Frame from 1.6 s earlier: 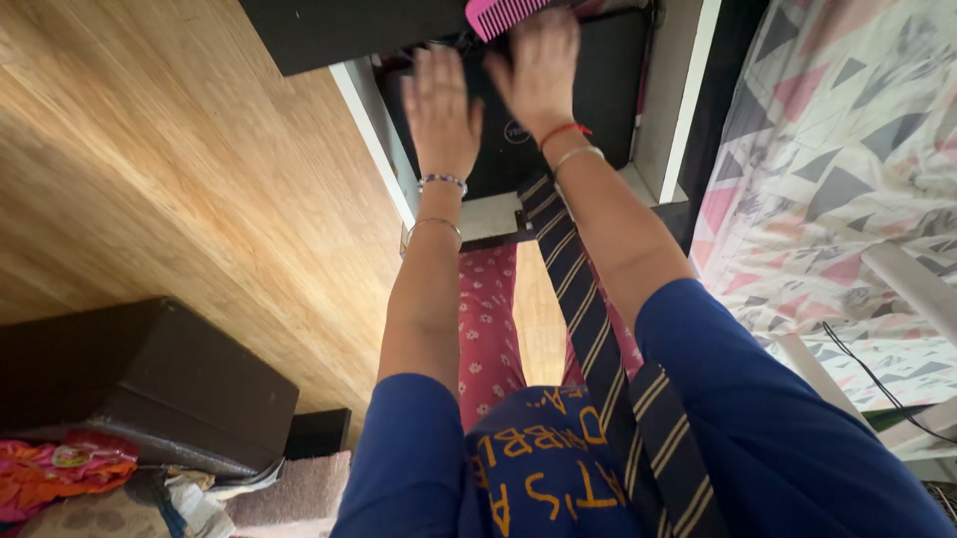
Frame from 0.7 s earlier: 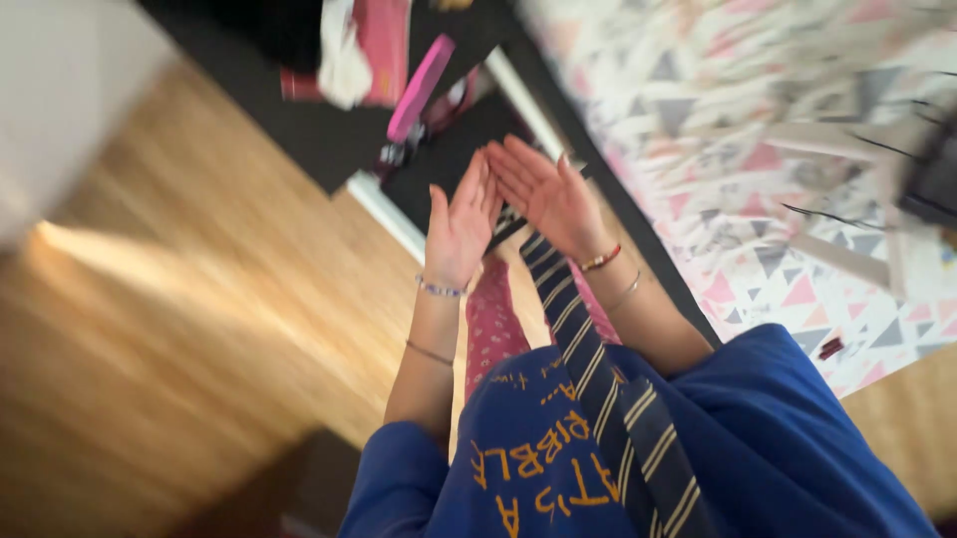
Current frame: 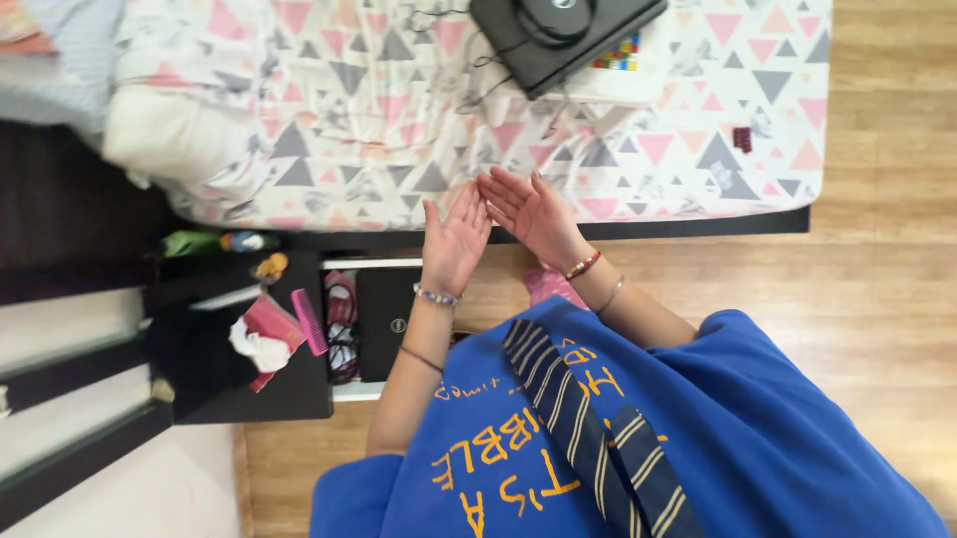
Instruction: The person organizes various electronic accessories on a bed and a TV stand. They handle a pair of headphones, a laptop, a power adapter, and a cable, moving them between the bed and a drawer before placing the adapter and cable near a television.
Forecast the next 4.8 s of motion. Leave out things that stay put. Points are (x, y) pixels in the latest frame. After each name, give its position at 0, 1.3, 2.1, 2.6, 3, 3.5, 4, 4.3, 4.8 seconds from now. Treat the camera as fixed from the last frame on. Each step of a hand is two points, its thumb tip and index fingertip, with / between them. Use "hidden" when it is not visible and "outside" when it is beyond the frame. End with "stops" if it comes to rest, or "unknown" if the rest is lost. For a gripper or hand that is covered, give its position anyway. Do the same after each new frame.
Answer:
black wired headphones: (553, 18) outside (441, 16) (463, 11) (426, 22) (500, 76) (512, 49) (503, 30) outside
dark glossy Dell laptop: (565, 30) (565, 30) (569, 5) (567, 3) outside outside stops
left hand: (423, 198)/(476, 181) (500, 73)/(505, 74) (444, 93)/(457, 103) (466, 70)/(475, 83) (423, 79)/(433, 89) (482, 126)/(491, 138) (488, 109)/(499, 124) (450, 75)/(466, 102) (389, 10)/(399, 55)
right hand: (535, 172)/(490, 170) (568, 92)/(567, 83) (521, 104)/(522, 119) (549, 103)/(540, 114) (601, 121)/(594, 126) (559, 129)/(557, 131) (537, 148)/(538, 146) (523, 94)/(522, 80) (569, 32)/(555, 31)

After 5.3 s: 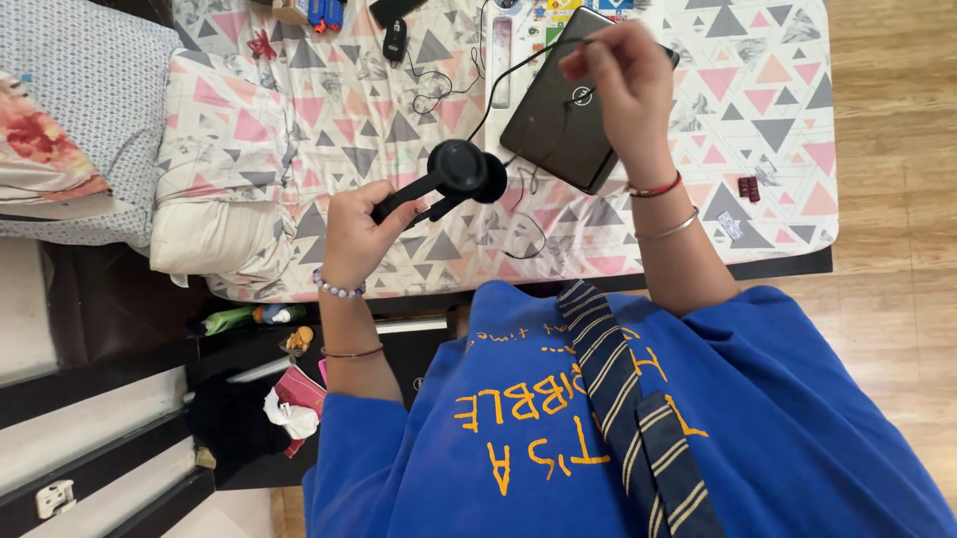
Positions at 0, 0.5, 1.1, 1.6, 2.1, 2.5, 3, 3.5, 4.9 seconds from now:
black wired headphones: (446, 182) (430, 173) (488, 170) (502, 101) (565, 157) (588, 163) (626, 180) (639, 115) (746, 110)
left hand: (422, 203)/(393, 221) (390, 188)/(374, 209) (502, 180)/(457, 148) (544, 203)/(545, 192) (468, 171)/(464, 172) (566, 150)/(567, 167) (569, 168)/(554, 166) (586, 176)/(577, 199) (459, 137)/(460, 139)
right hand: (593, 44)/(586, 43) (525, 154)/(532, 96) (550, 159)/(503, 150) (577, 125)/(554, 108) (601, 205)/(615, 161) (655, 214)/(655, 180) (645, 230)/(670, 193) (662, 180)/(695, 152) (727, 167)/(771, 155)

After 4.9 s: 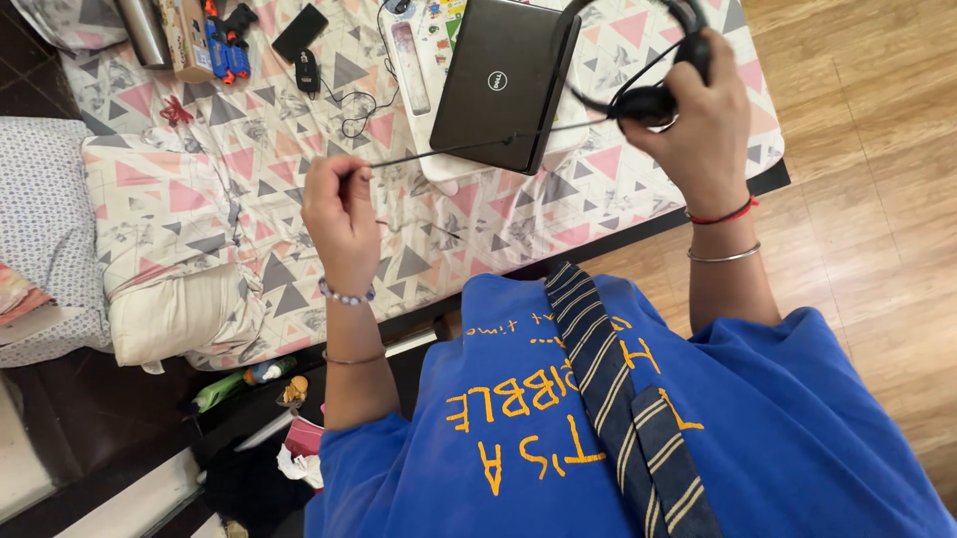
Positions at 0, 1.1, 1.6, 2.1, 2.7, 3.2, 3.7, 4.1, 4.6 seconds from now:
black wired headphones: (636, 63) (512, 217) (506, 195) (508, 95) (511, 108) stops
left hand: (360, 166)/(362, 167) (509, 198)/(511, 177) (445, 221)/(439, 208) (458, 143)/(458, 142) (484, 160)/(478, 162) (499, 156)/(497, 150) (504, 151)/(504, 144) (505, 159)/(507, 153) (503, 161)/(506, 157)
right hand: (635, 122)/(670, 101) (565, 242)/(557, 210) (529, 222)/(537, 189) (511, 129)/(531, 110) (509, 169)/(514, 158) (516, 163)/(513, 158) (517, 151)/(518, 151) (521, 152)/(526, 146) (520, 157)/(517, 152)

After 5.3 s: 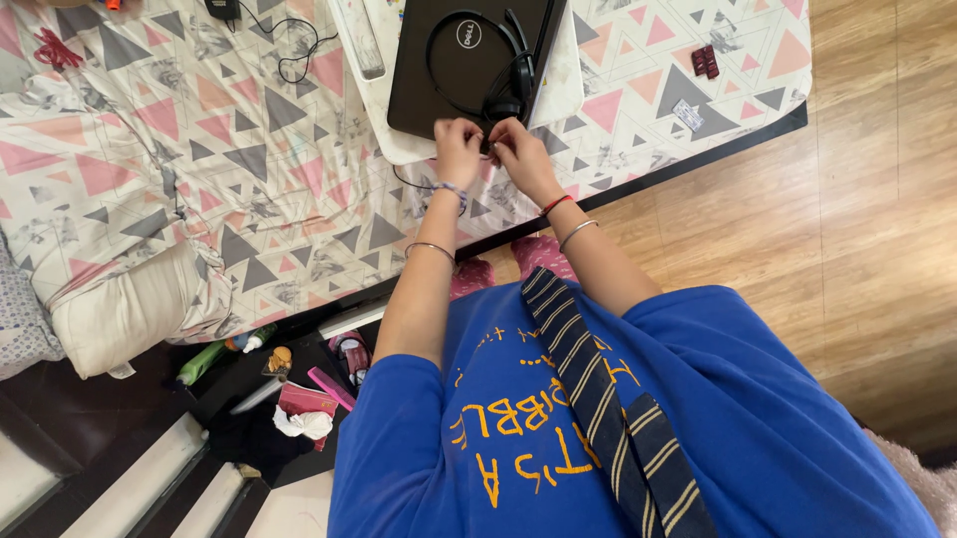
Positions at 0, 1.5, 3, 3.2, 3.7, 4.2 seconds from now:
left hand: (478, 134)/(475, 130) (481, 131)/(484, 131) (424, 119)/(419, 88) (477, 126)/(481, 125) (422, 136)/(405, 100) (369, 132)/(363, 123)
right hand: (495, 145)/(493, 139) (504, 134)/(502, 129) (505, 120)/(501, 113) (498, 121)/(494, 113) (500, 115)/(496, 109) (502, 128)/(499, 119)

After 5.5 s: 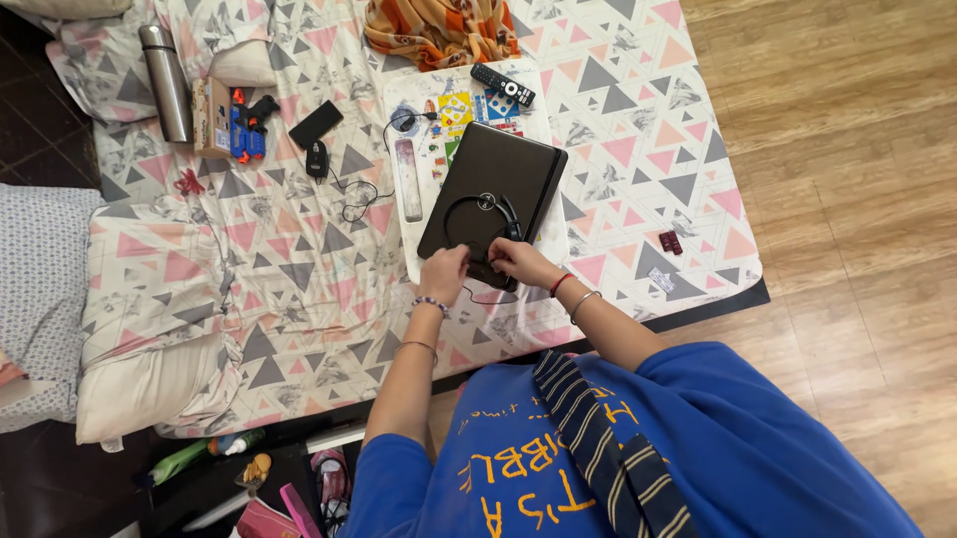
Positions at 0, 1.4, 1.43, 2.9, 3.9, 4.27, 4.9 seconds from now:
black wired headphones: (484, 229) (452, 197) (453, 198) (497, 354) (453, 282) (476, 335) (449, 313)
left hand: (470, 268)/(470, 255) (462, 239)/(421, 219) (458, 233)/(421, 215) (447, 261)/(448, 265) (462, 277)/(472, 285) (428, 300)/(427, 308) (405, 336)/(413, 338)
right hand: (496, 264)/(494, 259) (493, 207)/(498, 181) (494, 205)/(503, 176) (545, 346)/(497, 287) (496, 292)/(491, 217) (505, 338)/(466, 295) (470, 320)/(453, 271)

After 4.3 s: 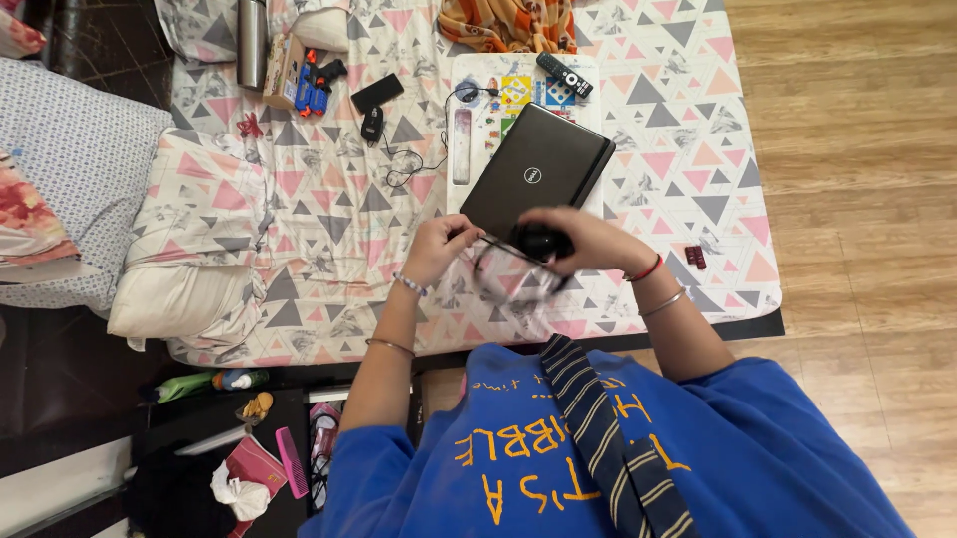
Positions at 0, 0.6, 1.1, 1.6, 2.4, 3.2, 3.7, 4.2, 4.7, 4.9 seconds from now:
black wired headphones: (526, 257) (502, 238) (434, 261) (378, 396) (366, 455) (346, 423) (351, 434) (331, 430) stops
left hand: (478, 235)/(474, 244) (447, 268)/(453, 273) (456, 303)/(467, 309) (403, 446)/(416, 451) (363, 474)/(363, 480) (351, 441)/(341, 440) (369, 434)/(360, 435) (311, 456)/(302, 437) (363, 388)/(368, 357) (420, 325)/(426, 297)
right hand: (551, 268)/(523, 221) (517, 254)/(511, 202) (469, 285)/(468, 223) (420, 423)/(411, 369) (382, 453)/(399, 447) (349, 429)/(358, 426) (350, 429)/(349, 422) (317, 443)/(301, 429) (404, 386)/(379, 354) (462, 331)/(441, 296)

